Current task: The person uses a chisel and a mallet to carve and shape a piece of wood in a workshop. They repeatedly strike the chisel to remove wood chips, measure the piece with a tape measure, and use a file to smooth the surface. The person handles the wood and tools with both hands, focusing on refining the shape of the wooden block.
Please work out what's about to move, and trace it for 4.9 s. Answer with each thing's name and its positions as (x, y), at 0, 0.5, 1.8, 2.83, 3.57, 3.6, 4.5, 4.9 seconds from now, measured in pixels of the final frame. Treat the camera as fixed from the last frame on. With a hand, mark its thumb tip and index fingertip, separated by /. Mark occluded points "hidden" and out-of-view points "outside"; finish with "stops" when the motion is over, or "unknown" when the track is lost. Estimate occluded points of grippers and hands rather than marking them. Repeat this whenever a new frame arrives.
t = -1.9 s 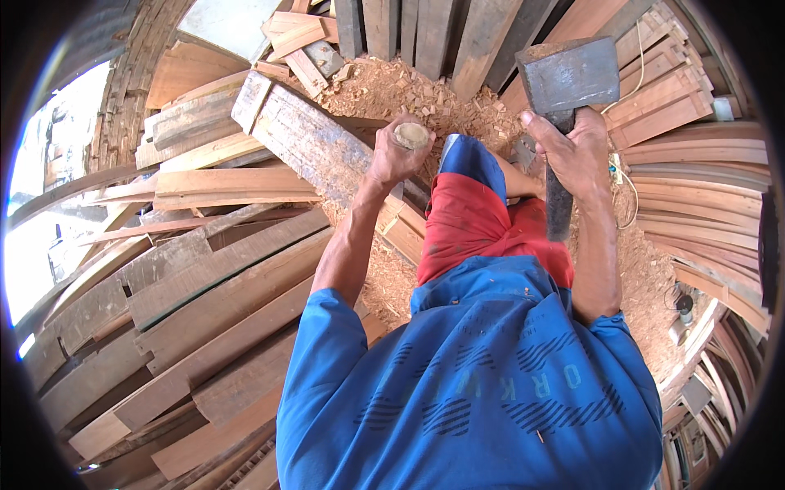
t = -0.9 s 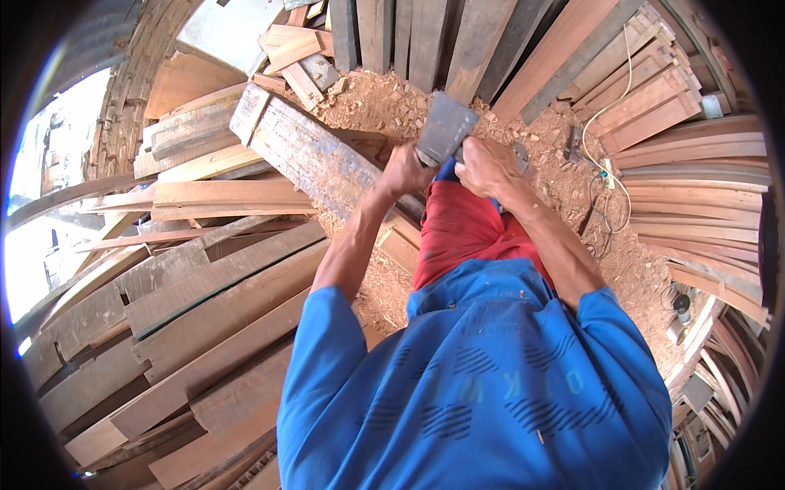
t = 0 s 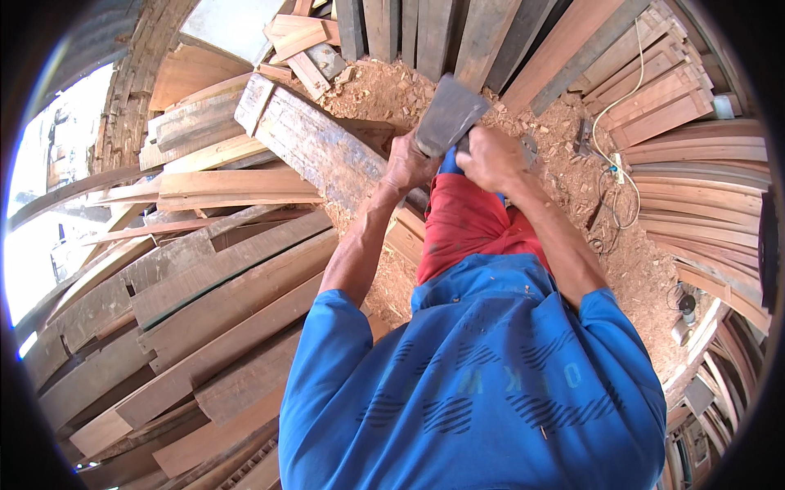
dark square-headed mallet: (453, 125) (447, 133) (455, 115) (440, 132) (443, 144) (447, 146) (502, 173) (483, 133)
wide chisel: (418, 147) (423, 159) (398, 162) (380, 182) (395, 189) (393, 193) (472, 269) (477, 173)
notched light wooden piece: (406, 233) (406, 233) (406, 233) (406, 233) (406, 233) (406, 233) (393, 218) (386, 218)
left hand: (444, 145)/(434, 137) (439, 161)/(431, 145) (429, 152)/(419, 144) (419, 166)/(408, 154) (419, 184)/(412, 164) (418, 185)/(412, 166) (419, 228)/(398, 213) (434, 224)/(418, 204)
right hand: (461, 150)/(479, 145) (456, 164)/(474, 156) (449, 147)/(468, 141) (446, 165)/(465, 156) (454, 174)/(469, 168) (454, 174)/(469, 169) (500, 182)/(495, 181) (482, 163)/(480, 152)

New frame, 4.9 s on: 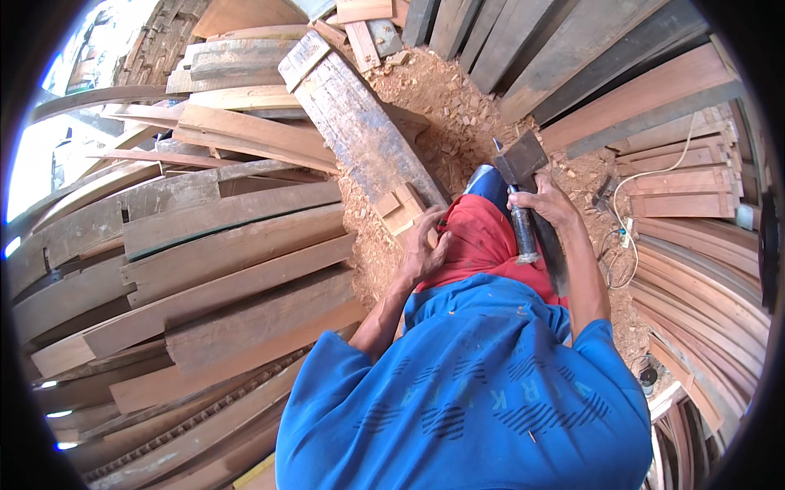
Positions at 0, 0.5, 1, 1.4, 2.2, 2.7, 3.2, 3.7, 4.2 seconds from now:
dark square-headed mallet: (526, 171) (559, 178) (470, 128) (489, 176) (436, 165) (399, 155) stops
wide chisel: (520, 220) (574, 214) (493, 168) (507, 218) (457, 207) (406, 185) stops
notched light wooden piece: (405, 216) (426, 254) (450, 268) (456, 279) (451, 302) (458, 295) (456, 295) (451, 298) (458, 304)
left hand: (448, 236)/(439, 212) (462, 275)/(414, 284) (481, 284)/(431, 276) (480, 296)/(441, 279) (471, 294)/(435, 289) (486, 295)/(447, 290) (487, 297)/(448, 292) (497, 299)/(456, 289) (494, 298)/(453, 288)
right hand: (515, 198)/(515, 185) (559, 203)/(553, 190) (477, 157)/(483, 149) (487, 202)/(491, 193) (438, 187)/(446, 179) (403, 168)/(411, 145) (403, 161)/(404, 138) (413, 207)/(409, 208) (430, 218)/(426, 226)

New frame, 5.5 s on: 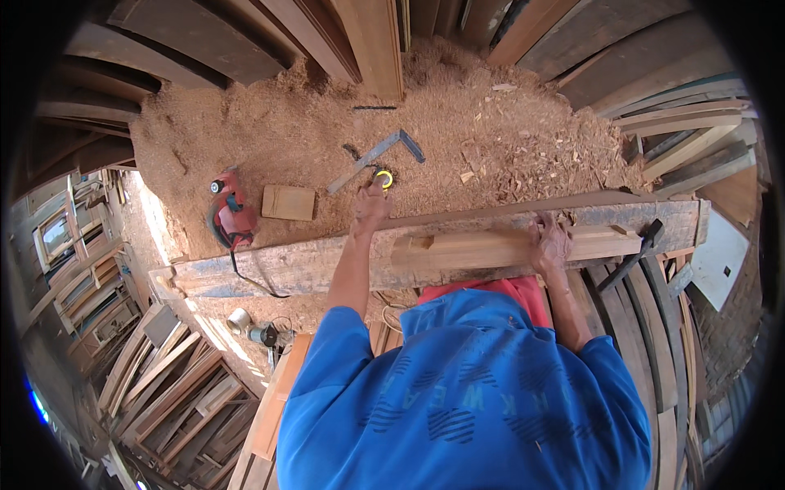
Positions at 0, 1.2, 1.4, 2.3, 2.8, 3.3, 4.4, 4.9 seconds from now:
yellow tape measure: (383, 180) (454, 262) (503, 287) (582, 249) (572, 247) (571, 245) (571, 243) (594, 242)
left hand: (392, 197)/(384, 177) (460, 268)/(448, 235) (491, 282)/(485, 269) (391, 242)/(386, 234) (401, 239)/(396, 233) (402, 239)/(398, 234) (403, 240)/(398, 236) (392, 242)/(388, 240)
right hand: (533, 223)/(540, 213) (470, 290)/(465, 241) (494, 303)/(484, 276) (576, 247)/(573, 227) (563, 243)/(561, 227) (563, 243)/(562, 226) (563, 241)/(561, 226) (587, 246)/(587, 227)

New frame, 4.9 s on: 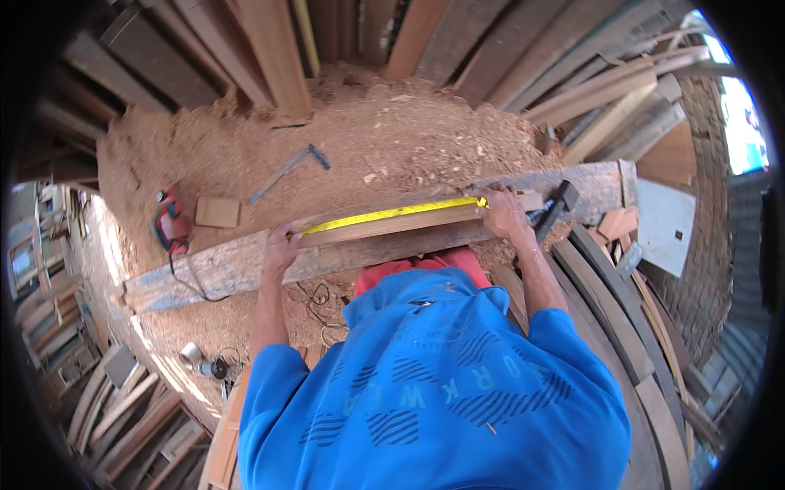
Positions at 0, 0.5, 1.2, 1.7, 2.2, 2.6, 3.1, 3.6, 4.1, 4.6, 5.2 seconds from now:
notched light wooden piece: (411, 219) (411, 219) (411, 219) (411, 219) (424, 228) (422, 231) (420, 234) (417, 225) (410, 227) (405, 226) (412, 233)
yellow tape measure: (483, 202) (549, 197) (549, 199) (528, 239) (539, 232) (571, 200) (572, 205) (578, 197) (550, 184) (527, 248) (514, 238)
left hand: (297, 236)/(294, 234) (284, 239)/(281, 238) (277, 241)/(275, 237) (381, 225)/(349, 180) (396, 243)/(408, 211) (396, 249)/(410, 216) (399, 253)/(410, 218) (422, 225)/(417, 206) (497, 190)/(488, 173) (341, 235)/(349, 245) (344, 244)/(337, 241)
right hand: (482, 212)/(478, 194) (540, 209)/(536, 190) (539, 210)/(537, 193) (524, 251)/(520, 237) (538, 236)/(536, 226) (565, 200)/(576, 193) (565, 209)/(579, 196) (577, 200)/(585, 185) (549, 187)/(551, 168) (518, 217)/(510, 231) (516, 217)/(511, 223)

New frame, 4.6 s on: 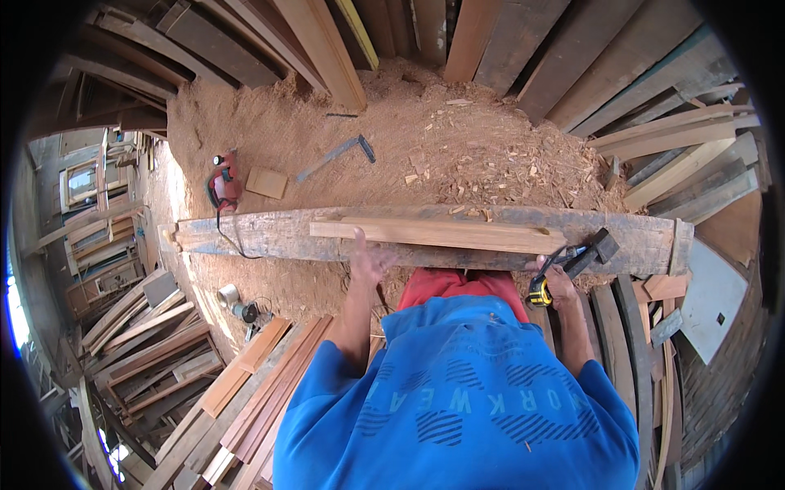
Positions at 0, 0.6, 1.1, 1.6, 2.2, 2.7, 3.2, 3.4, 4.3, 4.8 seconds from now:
dark square-headed mallet: (586, 257) (586, 257) (586, 257) (586, 257) (591, 255) (585, 249) (570, 254) (569, 256) (569, 248) (569, 248)
notched light wooden piece: (438, 233) (443, 240) (477, 154) (511, 142) stops
yellow tape measure: (540, 292) (530, 277) (552, 224) (471, 266) (421, 229) (379, 201) (342, 144) stops
pencil-marked light wooden piece: (323, 49) (323, 49) (323, 49) (323, 49) (323, 49) (323, 49) (323, 49) (323, 49) (360, 128) (403, 169)
left hand: (363, 231)/(374, 240) (367, 239)/(365, 234) (415, 183)/(412, 184) (475, 246)/(486, 248) (422, 227)/(425, 221) (376, 192)/(377, 190) (326, 111)/(295, 106) (326, 41)/(277, 34) (362, 141)/(316, 97) (390, 225)/(376, 197)
right hand: (542, 256)/(531, 267) (541, 254)/(536, 258) (561, 202)/(556, 208) (485, 245)/(482, 245) (576, 238)/(594, 252) (581, 239)/(591, 247) (564, 244)/(576, 254) (559, 249)/(577, 261) (415, 135)/(412, 144) (414, 171)/(399, 182)

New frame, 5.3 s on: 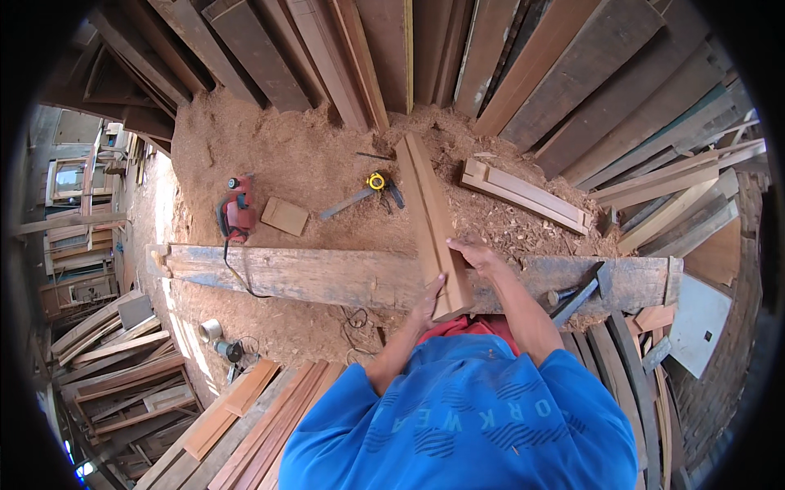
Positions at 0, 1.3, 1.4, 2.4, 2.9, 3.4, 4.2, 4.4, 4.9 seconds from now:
dark square-headed mallet: (589, 292) (589, 292) (589, 292) (575, 339) (577, 366) (597, 355) (604, 346) (604, 338) (564, 298)
wide chisel: (563, 295) (563, 295) (563, 295) (546, 341) (547, 363) (568, 351) (572, 341) (571, 332) (561, 215)
pencil-marked light wooden piece: (433, 225) (450, 243) (451, 246) (524, 270) (592, 272) (592, 267) (613, 282) stops
left hand: (440, 276)/(451, 277) (419, 309)/(410, 261) (419, 309)/(412, 262) (487, 297)/(520, 263) (569, 276)/(587, 252) (572, 272)/(588, 249) (594, 330)/(594, 304) (565, 349)/(574, 328) (565, 253)/(564, 228)
right hand: (446, 241)/(448, 244) (457, 277)/(464, 279) (479, 275)/(489, 277) (561, 332)/(561, 334) (564, 358)/(560, 361) (585, 347)/(580, 350) (591, 338)/(586, 339) (591, 331)/(585, 331) (547, 316)/(551, 307)

